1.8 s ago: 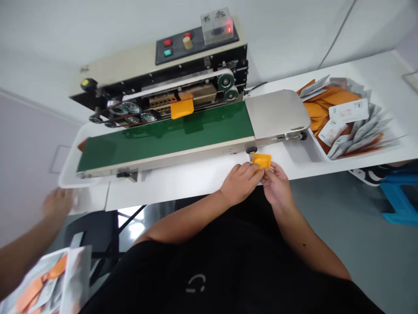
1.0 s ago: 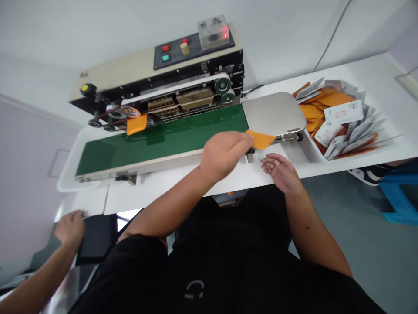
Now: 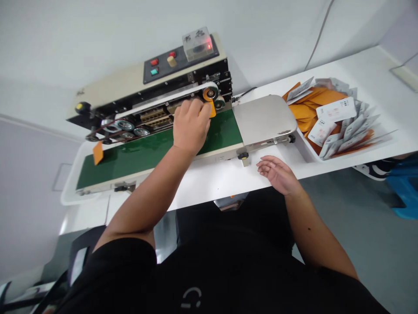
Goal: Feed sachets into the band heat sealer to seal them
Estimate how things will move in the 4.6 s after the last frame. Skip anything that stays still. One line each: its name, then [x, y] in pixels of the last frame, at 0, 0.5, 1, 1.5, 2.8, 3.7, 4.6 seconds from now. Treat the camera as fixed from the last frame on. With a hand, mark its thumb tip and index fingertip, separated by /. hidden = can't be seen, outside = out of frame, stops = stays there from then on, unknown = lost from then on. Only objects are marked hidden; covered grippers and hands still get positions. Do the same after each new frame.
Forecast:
orange sachet: [209, 109] [177, 119] [177, 119] [177, 119] [177, 119] hidden hidden
bunch of orange and white sachets: hidden hidden hidden hidden hidden [241, 201] [271, 165]
orange sachet: hidden hidden hidden hidden hidden [224, 188] [217, 153]
left hand: [213, 120]/[211, 111] [233, 194]/[235, 188] [228, 198]/[232, 193] [224, 197]/[227, 192] [223, 196]/[228, 193] [234, 184]/[233, 177] [217, 153]/[219, 148]
right hand: [270, 164]/[264, 160] [302, 162]/[298, 157] unknown

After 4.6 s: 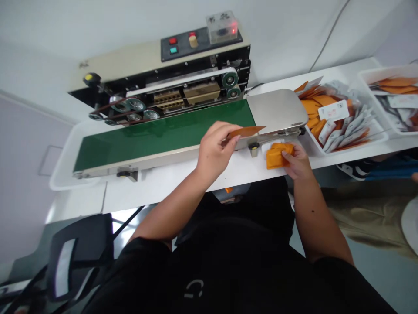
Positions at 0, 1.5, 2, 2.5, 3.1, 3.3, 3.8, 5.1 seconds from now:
orange sachet: [246, 132] [131, 120] [131, 120] [131, 120] [131, 120] [131, 120] [131, 120] hidden
orange sachet: hidden hidden hidden hidden [277, 160] [281, 153] [263, 116] [213, 97]
left hand: [240, 136]/[240, 132] [259, 169]/[258, 165] [271, 169]/[270, 158] [278, 164]/[284, 153] [270, 168]/[271, 170] [264, 161]/[267, 162] [251, 127]/[259, 120] [262, 147]/[258, 142]
right hand: [281, 152]/[286, 147] [280, 150]/[283, 145] [280, 152]/[282, 148] [286, 147]/[284, 146] stops

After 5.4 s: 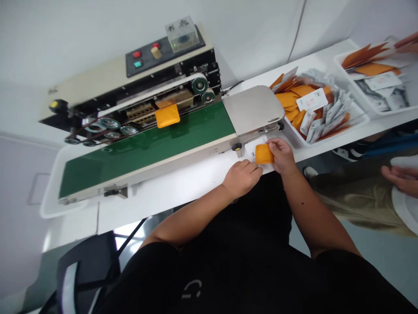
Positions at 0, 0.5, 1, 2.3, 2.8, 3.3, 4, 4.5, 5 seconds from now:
bunch of orange and white sachets: [261, 153] [261, 146] [262, 147] [264, 150] [264, 151] [263, 151] [264, 151] [263, 152] [262, 142]
orange sachet: hidden hidden hidden hidden [205, 99] [220, 98] [200, 99] [86, 149] [86, 149]
left hand: [261, 175]/[258, 172] [272, 159]/[281, 147] [269, 163]/[278, 156] unknown

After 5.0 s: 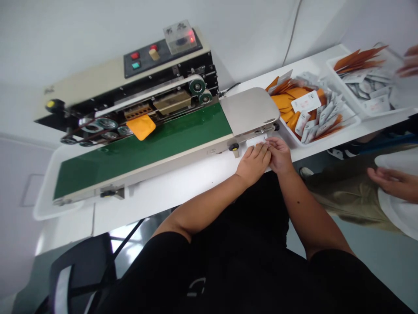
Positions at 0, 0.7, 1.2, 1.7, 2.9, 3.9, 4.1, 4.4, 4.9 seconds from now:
orange sachet: hidden [273, 151] [225, 100] [213, 94] [107, 133] stops
white printed sachet: hidden [257, 143] [256, 147] [257, 147] [259, 155] [225, 107] [218, 101] [209, 95] [188, 104]
left hand: [265, 161]/[269, 152] [261, 159]/[267, 158] [210, 105]/[214, 106] [205, 101]/[204, 106] [255, 165]/[262, 158] [211, 114]/[212, 116] unknown
right hand: [265, 145]/[267, 142] [266, 143]/[266, 141] [266, 144]/[265, 142] [266, 144]/[265, 142] [259, 154]/[260, 149] [264, 150]/[260, 149] stops

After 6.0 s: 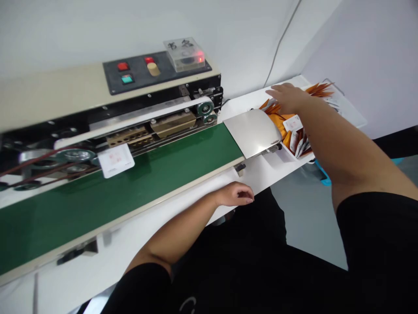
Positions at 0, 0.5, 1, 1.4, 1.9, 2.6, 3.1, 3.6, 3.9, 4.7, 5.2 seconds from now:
bunch of orange and white sachets: hidden hidden hidden [314, 89] [259, 189] [242, 188] [243, 188] [243, 190] [243, 191] [241, 187] [239, 186]
white printed sachet: hidden hidden hidden hidden hidden [268, 173] [263, 140] [229, 116] [219, 120] [174, 137] [174, 137]
left hand: [254, 203]/[253, 202] [253, 204]/[253, 202] [253, 204]/[253, 202] [256, 202]/[252, 198] [255, 201]/[251, 175] [241, 194]/[238, 180] [241, 192]/[238, 180] [242, 195]/[242, 182] [242, 196]/[242, 183] [240, 192]/[238, 178] [239, 190]/[237, 177]

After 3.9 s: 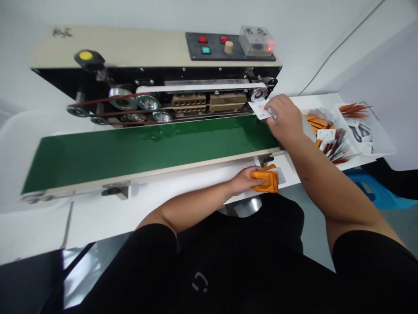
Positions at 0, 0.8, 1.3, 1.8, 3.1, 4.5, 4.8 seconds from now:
white printed sachet: [262, 108] [215, 114] [215, 114] [215, 114] [215, 114] hidden hidden
orange sachet: hidden hidden hidden hidden [299, 150] [232, 111] [232, 111]
right hand: [269, 117]/[263, 111] [282, 171]/[281, 169] [279, 173]/[283, 172] [268, 175]/[271, 176] [301, 155]/[306, 157] [280, 168]/[279, 169] [267, 182]/[271, 176]

